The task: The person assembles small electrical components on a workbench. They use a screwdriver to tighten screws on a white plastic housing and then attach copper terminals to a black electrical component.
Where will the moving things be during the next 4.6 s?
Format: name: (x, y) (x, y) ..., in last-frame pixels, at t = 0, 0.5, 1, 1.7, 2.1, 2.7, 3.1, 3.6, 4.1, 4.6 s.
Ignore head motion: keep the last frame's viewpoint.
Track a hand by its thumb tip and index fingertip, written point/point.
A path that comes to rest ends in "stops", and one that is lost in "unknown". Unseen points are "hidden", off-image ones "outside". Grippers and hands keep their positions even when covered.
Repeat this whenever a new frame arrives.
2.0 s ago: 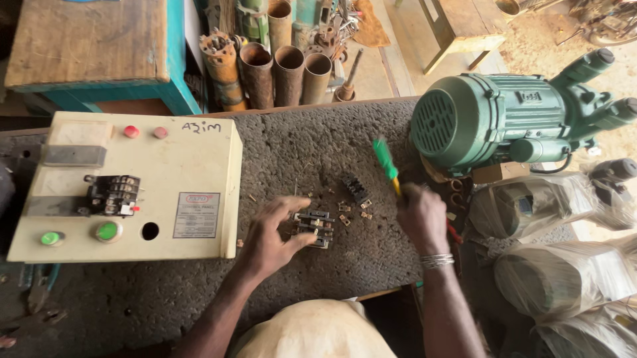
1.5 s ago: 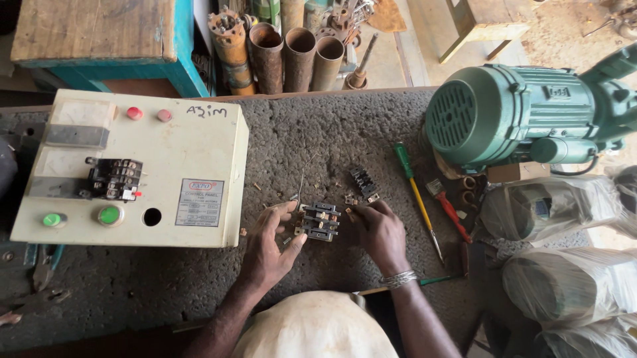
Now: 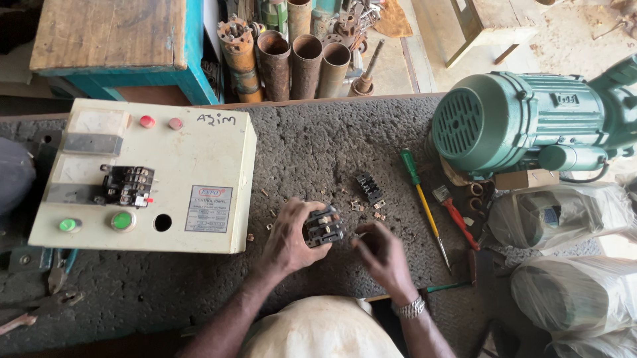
small copper terminal plate: (367, 224) (367, 224) (367, 224) (367, 224) (367, 224) (367, 224) (367, 224) (367, 224) (367, 224) (347, 219)
left hand: (328, 245)/(318, 205) (336, 250)/(308, 197) (346, 253)/(310, 201) (329, 245)/(320, 198) (319, 247)/(336, 208) (302, 229)/(309, 199) (300, 232)/(303, 211) (297, 235)/(301, 216) (297, 234)/(301, 215) (309, 233)/(312, 222)
right hand: (355, 243)/(357, 232) (349, 251)/(359, 214) (352, 243)/(357, 210) (340, 267)/(333, 240) (351, 258)/(342, 253) (381, 221)/(382, 214) (381, 222)/(383, 217) (387, 221)/(385, 215) (375, 213)/(377, 208) (355, 222)/(353, 214)

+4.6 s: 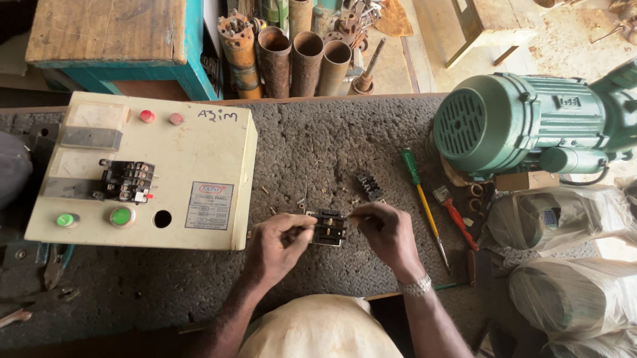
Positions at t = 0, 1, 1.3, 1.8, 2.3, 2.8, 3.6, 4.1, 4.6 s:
small copper terminal plate: (347, 218) (316, 223) (317, 222) (315, 221) (313, 222) hidden hidden hidden hidden
left hand: (309, 232)/(313, 221) (308, 224)/(298, 200) (309, 221)/(298, 194) (306, 223)/(299, 187) (304, 223)/(292, 185) (308, 222)/(296, 181) (310, 222)/(303, 175) (310, 221)/(302, 177) (311, 222)/(297, 187)
right hand: (355, 220)/(353, 212) (336, 236)/(342, 211) stops

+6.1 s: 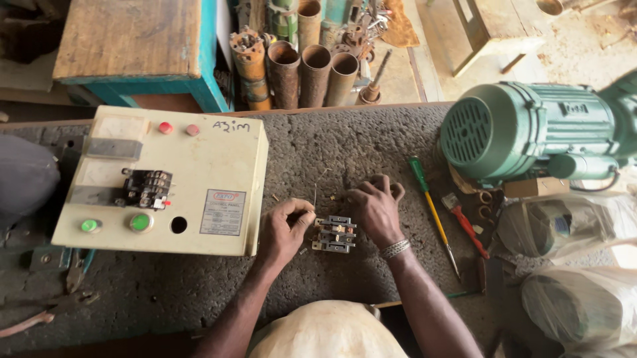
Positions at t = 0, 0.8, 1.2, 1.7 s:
left hand: (311, 215)/(309, 210) (327, 229)/(330, 219) (328, 231)/(329, 221) (327, 241)/(331, 220)
right hand: (351, 199)/(346, 191) (333, 231)/(331, 222) (333, 233)/(329, 224) (338, 243)/(329, 233)

